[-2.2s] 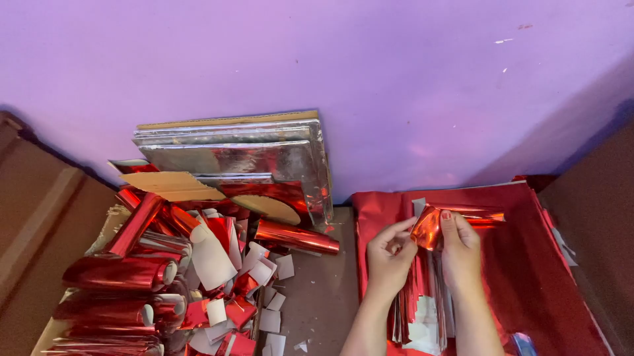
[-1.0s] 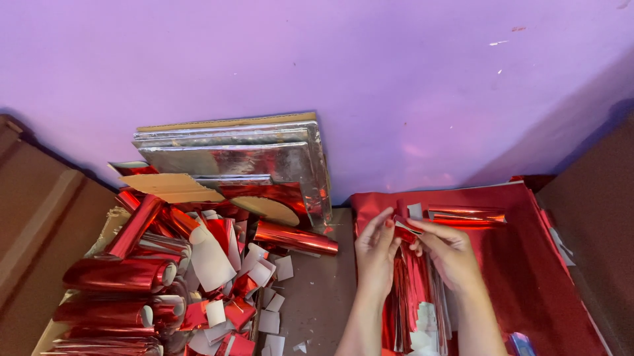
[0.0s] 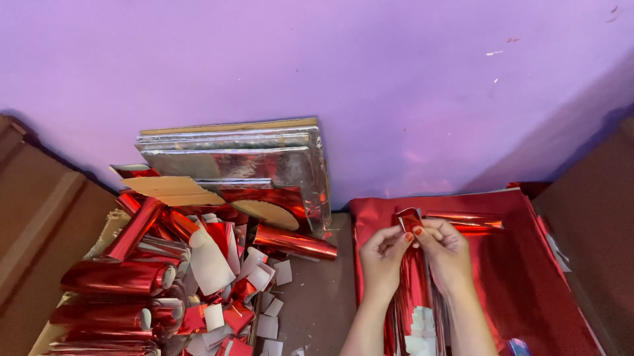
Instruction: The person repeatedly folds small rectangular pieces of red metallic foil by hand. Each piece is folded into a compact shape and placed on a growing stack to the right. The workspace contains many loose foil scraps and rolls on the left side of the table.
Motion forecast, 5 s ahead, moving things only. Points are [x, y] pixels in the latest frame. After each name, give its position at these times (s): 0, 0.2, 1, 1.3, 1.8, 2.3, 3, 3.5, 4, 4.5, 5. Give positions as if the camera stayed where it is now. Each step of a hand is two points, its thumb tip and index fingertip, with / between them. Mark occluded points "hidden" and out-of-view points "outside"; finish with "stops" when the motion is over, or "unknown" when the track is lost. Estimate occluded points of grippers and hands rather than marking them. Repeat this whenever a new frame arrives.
red foil piece: [410, 221] [411, 223] [420, 233] [426, 228] [419, 229] [522, 219] stops
red foil piece: hidden hidden hidden hidden hidden [425, 268] [415, 260] [435, 230] [419, 238] [414, 228] [411, 232]
left hand: [410, 237]/[404, 228] [406, 235]/[404, 229] [419, 246]/[415, 236] [421, 241]/[419, 224] [407, 247]/[406, 219] [412, 248]/[412, 231] [389, 236]/[388, 217] [431, 246]/[424, 238] [415, 242]/[406, 227] [409, 238]/[378, 211] [411, 237]/[402, 222]
right hand: [418, 231]/[417, 224] [417, 233]/[418, 227] [430, 227]/[425, 237] [439, 222]/[431, 227] [424, 229]/[424, 212] [447, 223]/[456, 210] [405, 244]/[422, 229] [447, 223]/[444, 221] [429, 229]/[427, 222] [443, 240]/[425, 222] [425, 237]/[427, 219]

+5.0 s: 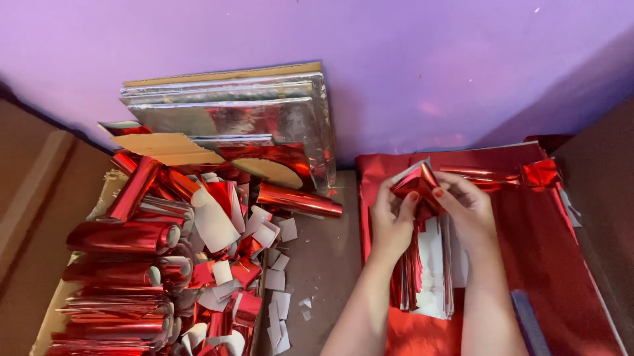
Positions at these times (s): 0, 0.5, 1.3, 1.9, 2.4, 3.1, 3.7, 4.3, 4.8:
red foil piece: [418, 188] [426, 187] [426, 187] [430, 195] [421, 192] [408, 186] stops
left hand: [417, 192]/[408, 177] [421, 192]/[415, 195] [416, 187]/[414, 186] [416, 191]/[409, 176] [403, 187]/[399, 177] [390, 185]/[383, 174] [393, 184]/[386, 173] [391, 186]/[387, 173] [395, 183]/[387, 172]
right hand: [432, 192]/[435, 174] [438, 183]/[437, 192] [433, 180]/[432, 194] [430, 182]/[431, 193] [431, 184]/[431, 184] [428, 188]/[429, 182] [427, 190]/[429, 174] [428, 192]/[428, 165] [425, 195]/[432, 163]

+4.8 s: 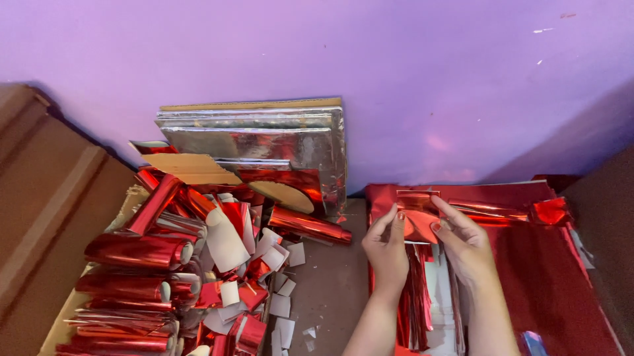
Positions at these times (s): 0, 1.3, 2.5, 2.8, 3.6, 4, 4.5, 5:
red foil piece: [418, 217] [416, 216] [439, 225] [421, 229] [414, 208] [424, 209] stops
left hand: [404, 213]/[396, 202] [397, 216]/[394, 203] [423, 221]/[419, 207] [402, 215]/[404, 204] [414, 221]/[412, 219] [412, 215]/[411, 206] [412, 222]/[408, 205] [414, 220]/[405, 202]
right hand: [433, 227]/[440, 196] [424, 236]/[420, 206] [467, 210]/[467, 235] [436, 231]/[424, 216] [432, 222]/[433, 204] [427, 225]/[425, 220] [432, 227]/[430, 216] [428, 231]/[432, 204]

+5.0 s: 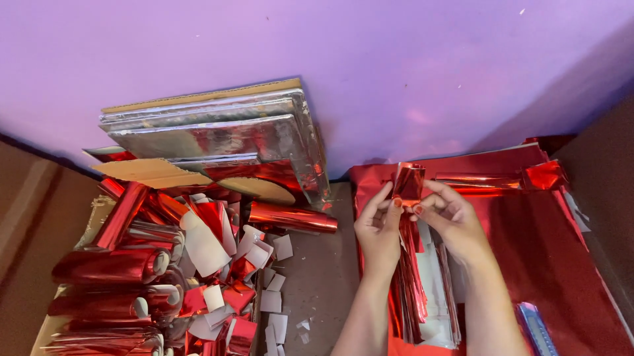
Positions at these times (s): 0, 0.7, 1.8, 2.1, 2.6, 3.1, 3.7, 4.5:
red foil piece: [408, 185] [424, 194] [399, 210] [403, 195] [416, 196] [416, 193] [427, 201] [470, 191]
left hand: [398, 202]/[388, 184] [410, 207]/[405, 190] [393, 205]/[395, 193] [402, 202]/[397, 191] [409, 204]/[398, 183] [404, 203]/[402, 195] [423, 213]/[418, 199] [415, 206]/[404, 190]
right hand: [416, 212]/[418, 182] [444, 187]/[435, 205] [416, 212]/[407, 209] [418, 206]/[409, 201] [415, 202]/[417, 198] [413, 198]/[419, 203] [440, 188]/[427, 210] [458, 183]/[473, 179]

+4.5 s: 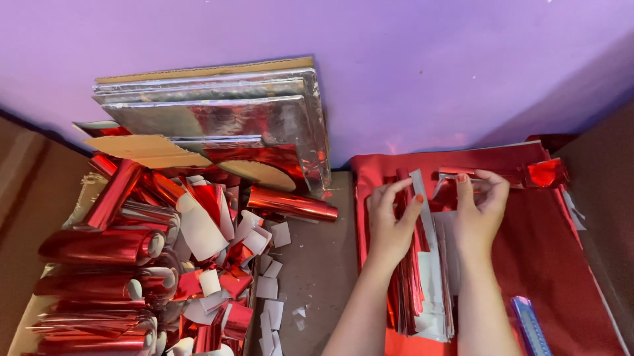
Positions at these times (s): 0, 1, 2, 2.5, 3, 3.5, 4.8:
red foil piece: hidden [414, 183] [430, 179] [428, 195] [403, 190] [427, 193] [413, 190]
left hand: [422, 198]/[411, 181] [406, 193]/[399, 178] [405, 193]/[410, 183] [418, 202]/[393, 172] [399, 196]/[397, 176] [409, 192]/[404, 176] [396, 191]/[388, 177]
right hand: [464, 177]/[480, 173] [423, 195]/[426, 187] [431, 186]/[450, 160] [458, 179]/[464, 172] [437, 203]/[430, 185] [427, 185]/[430, 184] [427, 189]/[425, 192]

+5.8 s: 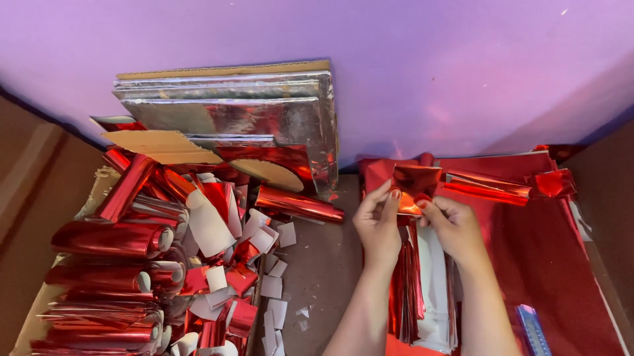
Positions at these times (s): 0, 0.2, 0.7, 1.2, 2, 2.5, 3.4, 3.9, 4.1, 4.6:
red foil piece: [414, 188] [410, 185] [413, 200] [403, 184] [428, 181] [436, 190] [417, 190] [413, 193] [416, 192] [402, 183]
left hand: [396, 194]/[388, 181] [394, 193]/[385, 180] [397, 189]/[392, 177] [405, 194]/[400, 179] [412, 199]/[408, 184] [421, 208]/[419, 193] [403, 201]/[398, 180] [401, 193]/[394, 178] [401, 191]/[393, 177] [411, 195]/[390, 176]
right hand: [421, 200]/[419, 221] [419, 201]/[416, 210] [432, 197]/[429, 183] [425, 200]/[414, 190] [424, 200]/[428, 197] [444, 189]/[445, 202] [422, 197]/[427, 180] [428, 199]/[420, 185] [430, 196]/[424, 183] [421, 200]/[409, 184]

